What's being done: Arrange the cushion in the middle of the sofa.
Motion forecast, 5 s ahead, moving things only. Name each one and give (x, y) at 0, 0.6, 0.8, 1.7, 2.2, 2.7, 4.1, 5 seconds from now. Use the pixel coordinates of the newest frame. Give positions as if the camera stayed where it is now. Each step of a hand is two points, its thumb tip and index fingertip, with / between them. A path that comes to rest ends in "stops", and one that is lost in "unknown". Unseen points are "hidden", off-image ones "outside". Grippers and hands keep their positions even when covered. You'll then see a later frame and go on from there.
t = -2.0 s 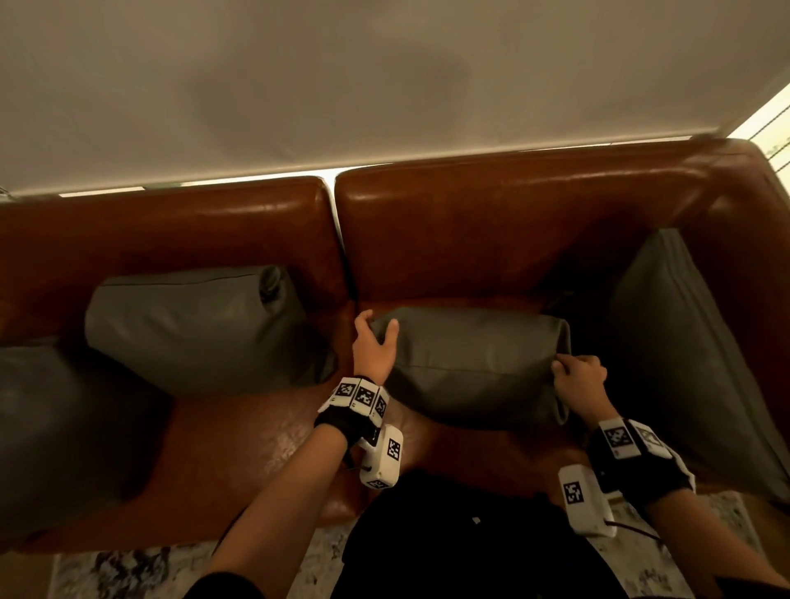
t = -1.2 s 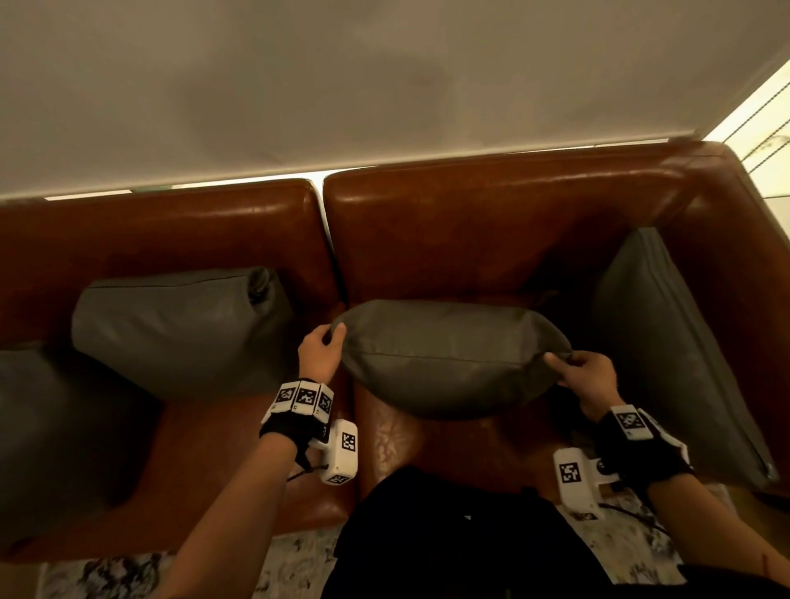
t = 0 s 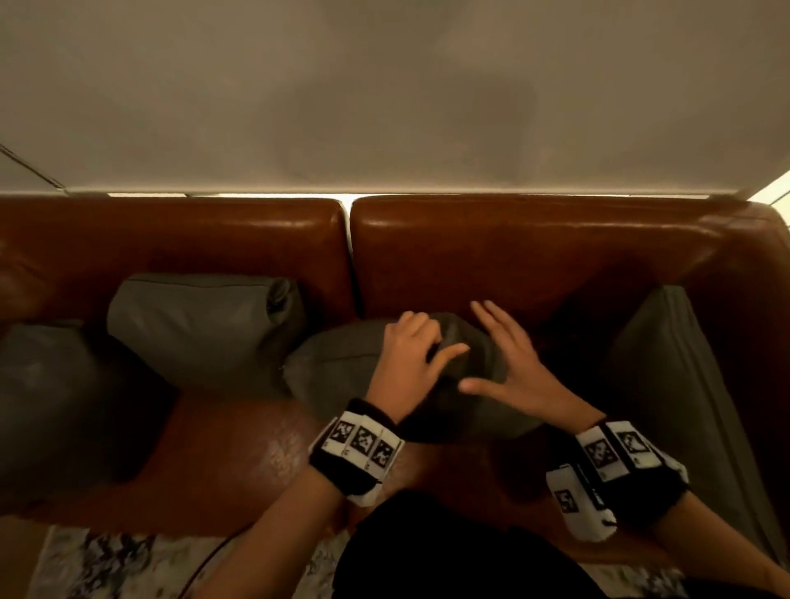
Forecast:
grey leather cushion: (413, 374) (438, 395) (457, 392) (467, 402) (460, 401) (474, 410) (479, 409) (466, 388)
left hand: (461, 344)/(434, 351) (302, 379)/(291, 396) (318, 348)/(316, 357) (356, 429)/(360, 414) (351, 405)/(357, 403) (364, 413)/(352, 422) (380, 393)/(371, 399) (352, 360)/(336, 350)
right hand: (460, 374)/(474, 307) (517, 326)/(508, 303) (588, 311)/(590, 292) (548, 386)/(548, 377) (550, 373)/(547, 378) (571, 392)/(564, 396) (584, 382)/(590, 396) (492, 305)/(526, 339)

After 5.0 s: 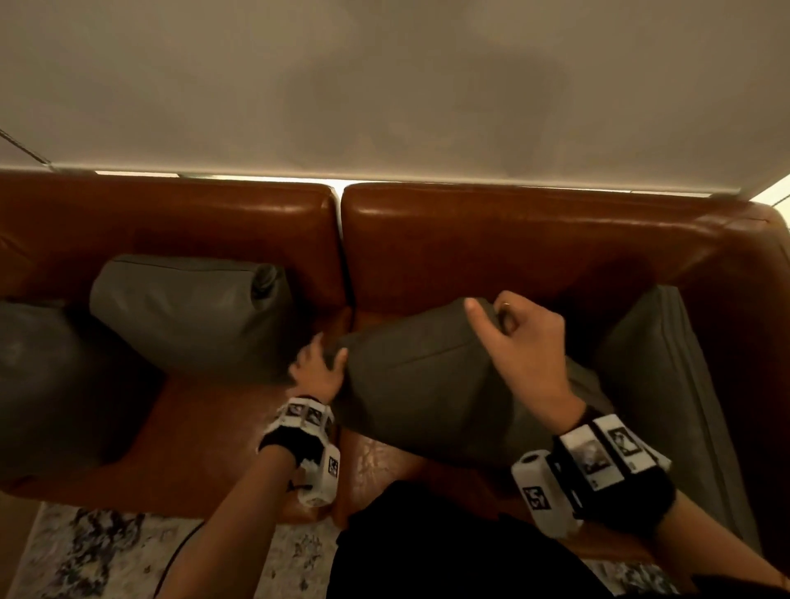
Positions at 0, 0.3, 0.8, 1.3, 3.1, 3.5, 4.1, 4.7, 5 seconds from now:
grey leather cushion: (447, 383) (522, 338) (485, 314) (481, 304) hidden (464, 317) (467, 313) (465, 317) (473, 321)
left hand: (336, 349)/(320, 339) (371, 321)/(391, 327) (433, 332)/(411, 280) (413, 275)/(404, 230) unknown
right hand: (472, 299)/(505, 336) (378, 293)/(395, 300) (518, 386)/(470, 356) (488, 371)/(445, 355) unknown

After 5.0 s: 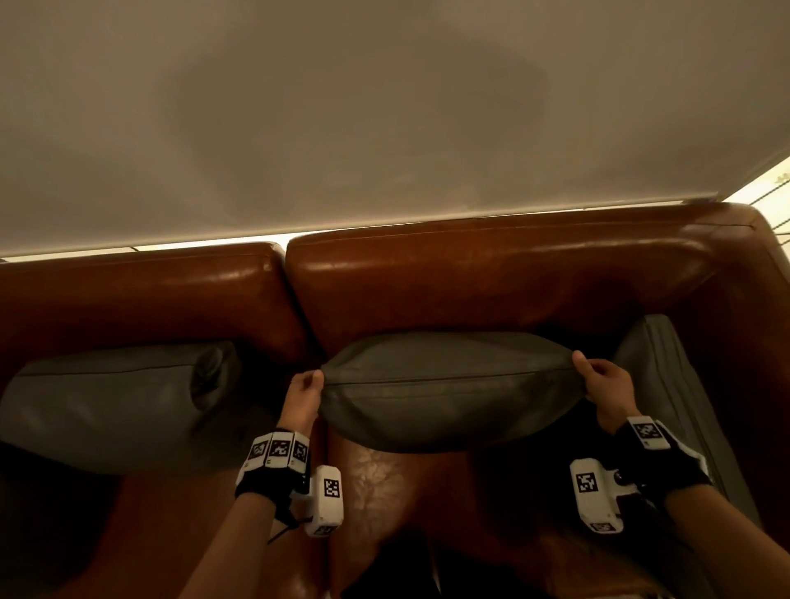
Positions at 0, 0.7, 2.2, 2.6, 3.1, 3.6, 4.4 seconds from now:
grey leather cushion: (449, 389) (454, 386) (441, 374) (449, 371) (448, 368) (453, 371) (452, 374)
left hand: (318, 368)/(325, 374) (330, 350)/(332, 372) (296, 353)/(293, 360) (315, 347)/(310, 352) stops
right hand: (574, 349)/(570, 365) (580, 341)/(571, 367) (575, 332)/(575, 359) (582, 330)/(577, 344) (577, 319)/(573, 332) (426, 368)/(423, 345) (588, 346)/(591, 358)

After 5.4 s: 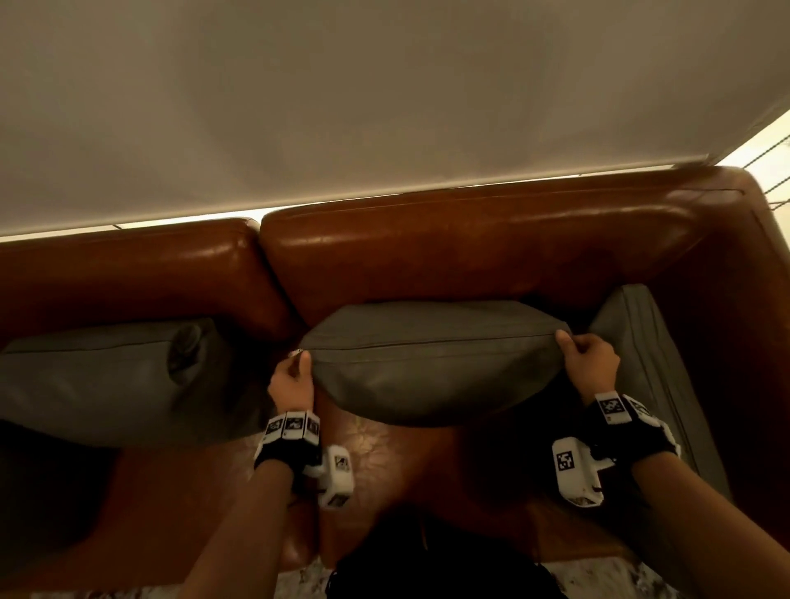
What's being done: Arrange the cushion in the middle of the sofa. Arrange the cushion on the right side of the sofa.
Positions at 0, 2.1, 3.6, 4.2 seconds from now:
grey leather cushion: (434, 361) (311, 420) stops
grey leather cushion: (126, 383) hidden (105, 469) (125, 485)

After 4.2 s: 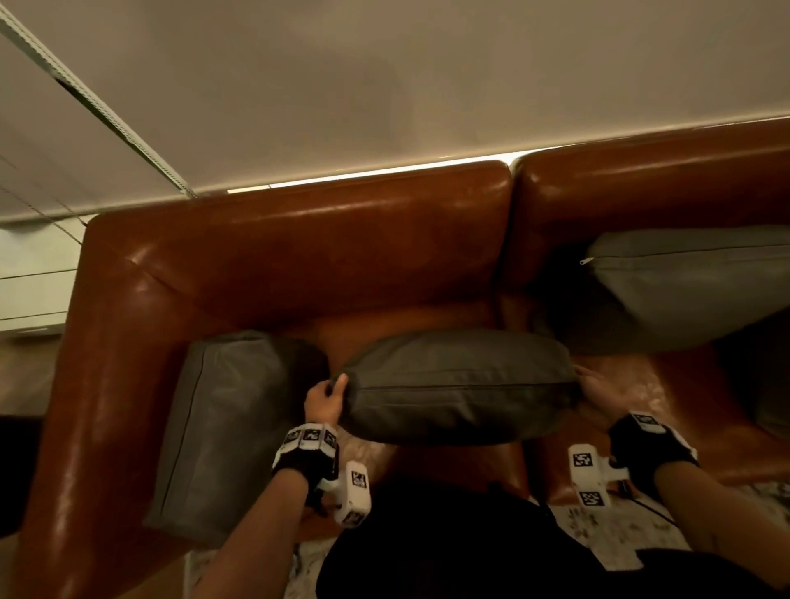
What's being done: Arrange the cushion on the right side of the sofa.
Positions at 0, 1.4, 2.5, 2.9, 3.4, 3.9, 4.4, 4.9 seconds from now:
grey leather cushion: (457, 387) (503, 374) (474, 390) (432, 353) (395, 392) (437, 386) (435, 394) (445, 394)
left hand: (347, 374)/(347, 387) (404, 344)/(401, 350) (332, 359)/(335, 352) (287, 324)/(290, 323) (492, 368)/(480, 337) (336, 410)/(324, 393) (304, 406)/(311, 404) (304, 382)/(321, 406)
right hand: (564, 378)/(551, 367) (619, 367)/(622, 374) (492, 347)/(492, 338) (572, 285)/(565, 280) (487, 357)/(500, 338) (524, 338)/(543, 337) (535, 344)/(546, 351) (555, 349)/(555, 357)

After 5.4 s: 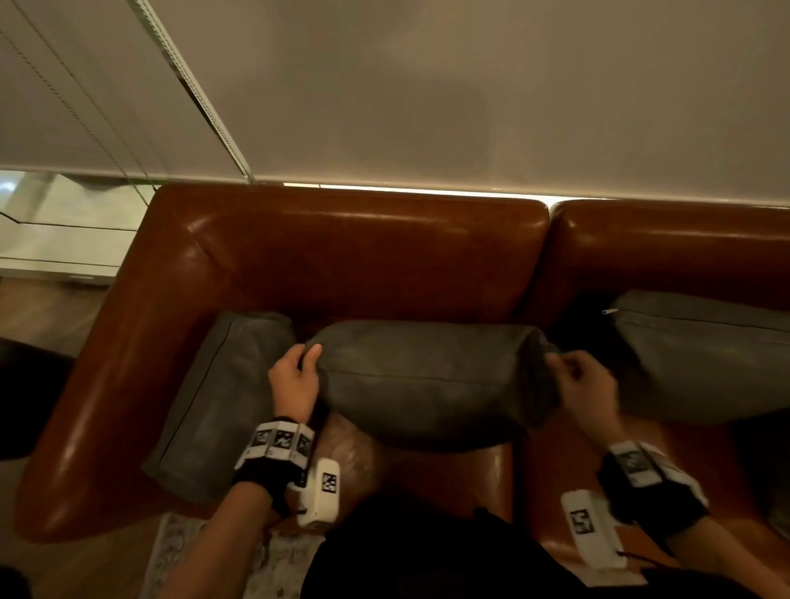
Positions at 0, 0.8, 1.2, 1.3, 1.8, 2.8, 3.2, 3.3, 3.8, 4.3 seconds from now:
grey leather cushion: (430, 383) (417, 304) (419, 301) (422, 297) (418, 303) (428, 305) (428, 312) (433, 319) (431, 308) (432, 296)
left hand: (317, 346)/(316, 358) (393, 337)/(387, 329) (390, 333)/(392, 293) (395, 328)/(398, 287) (394, 311)/(393, 280) (412, 316)/(426, 272) (336, 284)/(312, 278) (326, 286)/(314, 294) (323, 264)/(322, 275) (324, 249)/(323, 260)
right hand: (544, 357)/(548, 368) (366, 317)/(353, 297) (471, 354)/(427, 328) (485, 346)/(432, 320) (463, 369)/(441, 366) (445, 323)/(443, 278) (529, 288)/(545, 305) (531, 298)/(537, 316) (534, 270)/(536, 290) (548, 265)/(553, 300)

